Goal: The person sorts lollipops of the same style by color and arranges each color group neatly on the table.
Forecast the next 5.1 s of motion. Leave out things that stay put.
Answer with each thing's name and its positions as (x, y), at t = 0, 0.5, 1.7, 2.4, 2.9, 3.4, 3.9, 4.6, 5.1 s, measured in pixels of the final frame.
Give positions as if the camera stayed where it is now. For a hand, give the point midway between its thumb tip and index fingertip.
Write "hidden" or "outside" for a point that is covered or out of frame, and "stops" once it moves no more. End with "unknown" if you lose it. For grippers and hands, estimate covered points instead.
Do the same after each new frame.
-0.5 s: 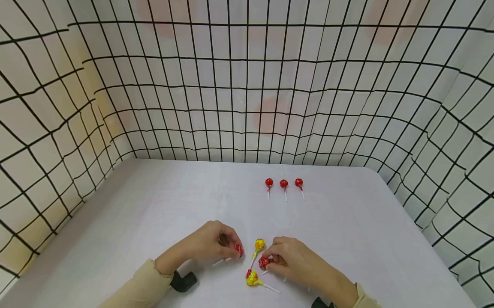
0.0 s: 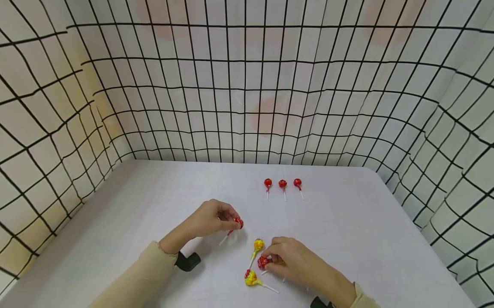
red lollipop: (238, 223) (239, 201) (246, 184) stops
left hand: (243, 225) (242, 201) (251, 184) (252, 182) (252, 182) (250, 182) (249, 182) (252, 193) (258, 213)

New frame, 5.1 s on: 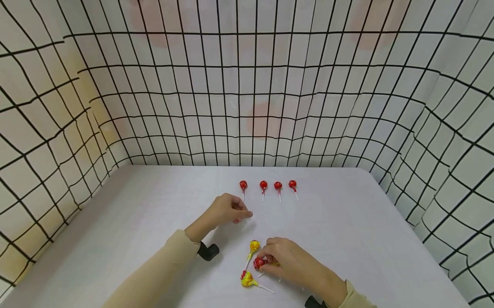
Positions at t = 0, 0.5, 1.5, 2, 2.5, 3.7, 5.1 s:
red lollipop: (259, 264) (260, 263) (259, 263) (259, 263) (258, 262) (260, 245) (301, 190)
left hand: (253, 214) (256, 234) (260, 245) (259, 246) stops
right hand: (263, 265) (263, 265) (262, 265) (264, 265) (262, 264) (265, 247) (306, 191)

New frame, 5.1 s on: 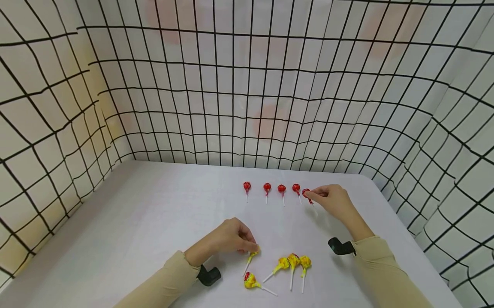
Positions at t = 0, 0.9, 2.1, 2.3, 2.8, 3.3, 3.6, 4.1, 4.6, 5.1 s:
right hand: (311, 195) (315, 189) (313, 191) (313, 191) (319, 197) (318, 211) (315, 221) (312, 243) (306, 257) (306, 261)

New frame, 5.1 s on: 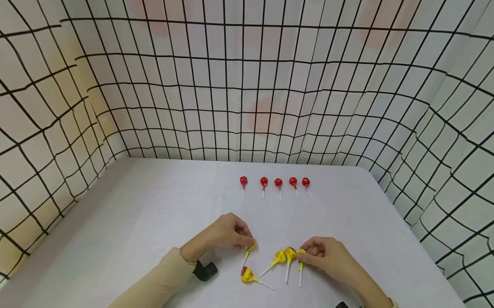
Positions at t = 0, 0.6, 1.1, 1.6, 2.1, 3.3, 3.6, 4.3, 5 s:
yellow lollipop: (251, 246) (251, 244) (250, 227) (247, 210) (246, 205) stops
left hand: (257, 242) (257, 241) (254, 226) (251, 209) (249, 203) (250, 203) (249, 204) (244, 205) (249, 232)

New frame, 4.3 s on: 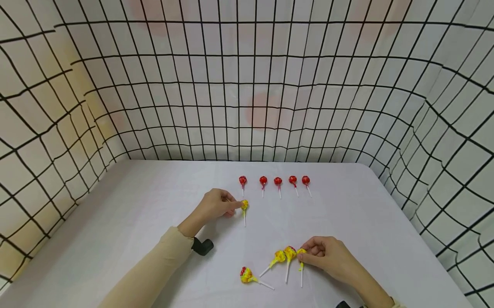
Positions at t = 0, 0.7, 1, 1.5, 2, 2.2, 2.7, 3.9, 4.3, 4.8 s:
yellow lollipop: (302, 255) (302, 254) (303, 254) (303, 253) (303, 254) (303, 254) (303, 254) (303, 253) (308, 248) (308, 232)
left hand: (242, 205) (247, 232) (249, 246) (250, 269) (251, 273) (251, 273) (250, 276) stops
right hand: (303, 255) (304, 254) (304, 254) (304, 253) (304, 253) (304, 254) (304, 253) (305, 252) (309, 248) (309, 231)

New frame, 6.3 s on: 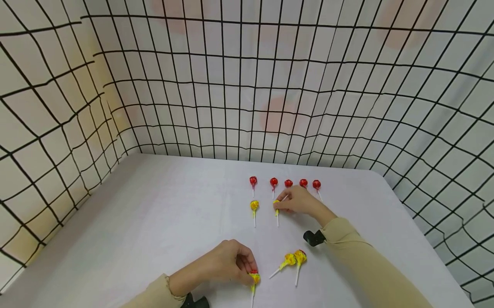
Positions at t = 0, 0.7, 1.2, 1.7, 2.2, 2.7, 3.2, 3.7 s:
right hand: (279, 204) (277, 205) (279, 205) (284, 206) (295, 218) (301, 238) (303, 252) (303, 258)

